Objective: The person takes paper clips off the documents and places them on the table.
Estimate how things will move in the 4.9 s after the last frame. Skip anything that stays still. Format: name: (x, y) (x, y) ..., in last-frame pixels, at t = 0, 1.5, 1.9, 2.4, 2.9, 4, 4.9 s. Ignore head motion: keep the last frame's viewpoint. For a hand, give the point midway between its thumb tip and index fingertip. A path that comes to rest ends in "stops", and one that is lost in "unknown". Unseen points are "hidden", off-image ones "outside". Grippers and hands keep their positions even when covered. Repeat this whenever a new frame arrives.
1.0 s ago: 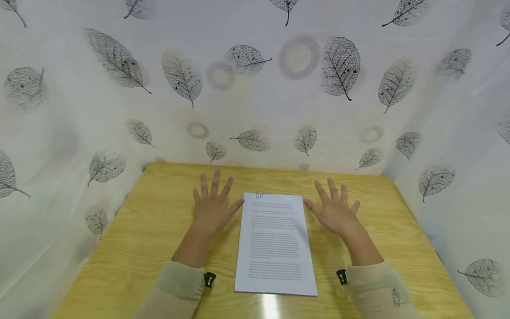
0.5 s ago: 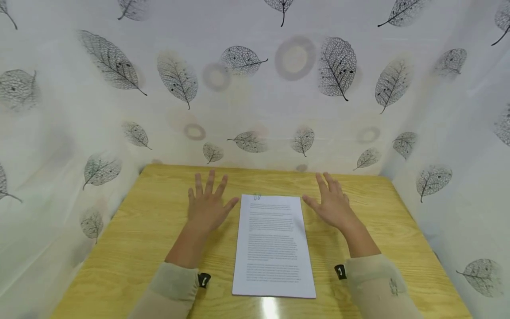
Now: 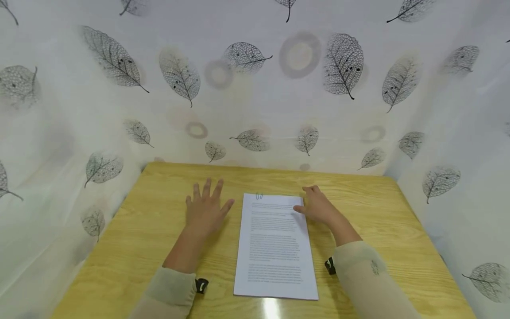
stack of printed white documents: (275, 243) (274, 246) (272, 251) (273, 253) (275, 255) (278, 259) (278, 259)
green paper clip: (257, 196) (257, 196) (256, 199) (256, 201) (258, 202) (257, 204) (245, 205)
left hand: (227, 189) (246, 193) (253, 196) (256, 200) (258, 201) (257, 204) (246, 204)
right hand: (299, 197) (302, 203) (300, 206) (298, 210) (301, 213) stops

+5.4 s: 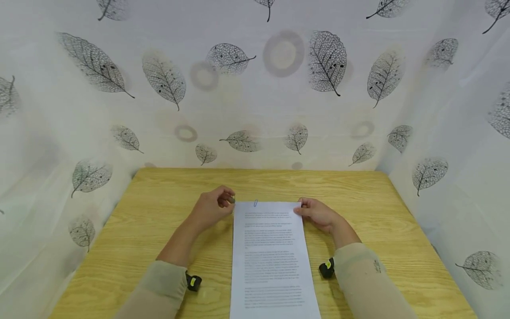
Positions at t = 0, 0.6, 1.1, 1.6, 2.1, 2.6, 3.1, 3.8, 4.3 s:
left hand: (233, 202) (230, 195) (229, 192) (226, 198) (225, 199) (224, 198) (222, 195) (234, 185) (254, 195)

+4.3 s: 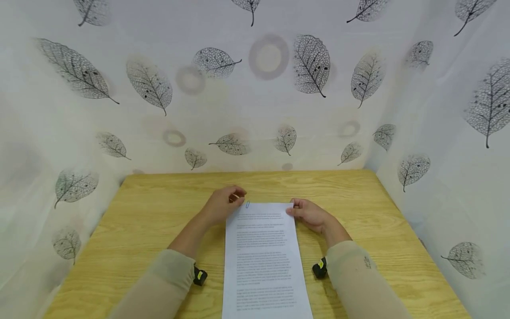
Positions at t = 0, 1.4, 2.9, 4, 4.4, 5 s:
blue paper clip: (247, 205) (247, 206) (232, 202) (217, 200) (214, 200) (208, 203)
left hand: (245, 197) (248, 206) (231, 203) (217, 201) (214, 200) (209, 203)

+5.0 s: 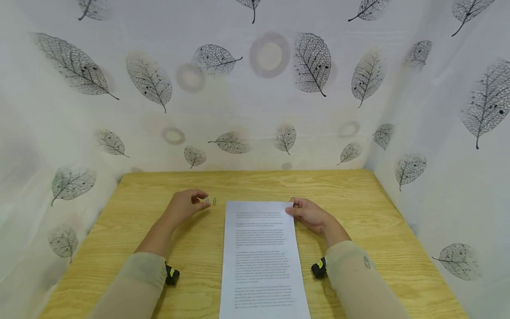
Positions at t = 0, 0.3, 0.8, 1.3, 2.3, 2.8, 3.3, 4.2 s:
stack of printed white documents: (261, 259) (261, 258) (261, 257) (260, 256) (258, 257) (259, 248) (261, 236) (263, 236)
right hand: (287, 211) (287, 211) (287, 210) (286, 210) (283, 211) (283, 205) (284, 196) (283, 194)

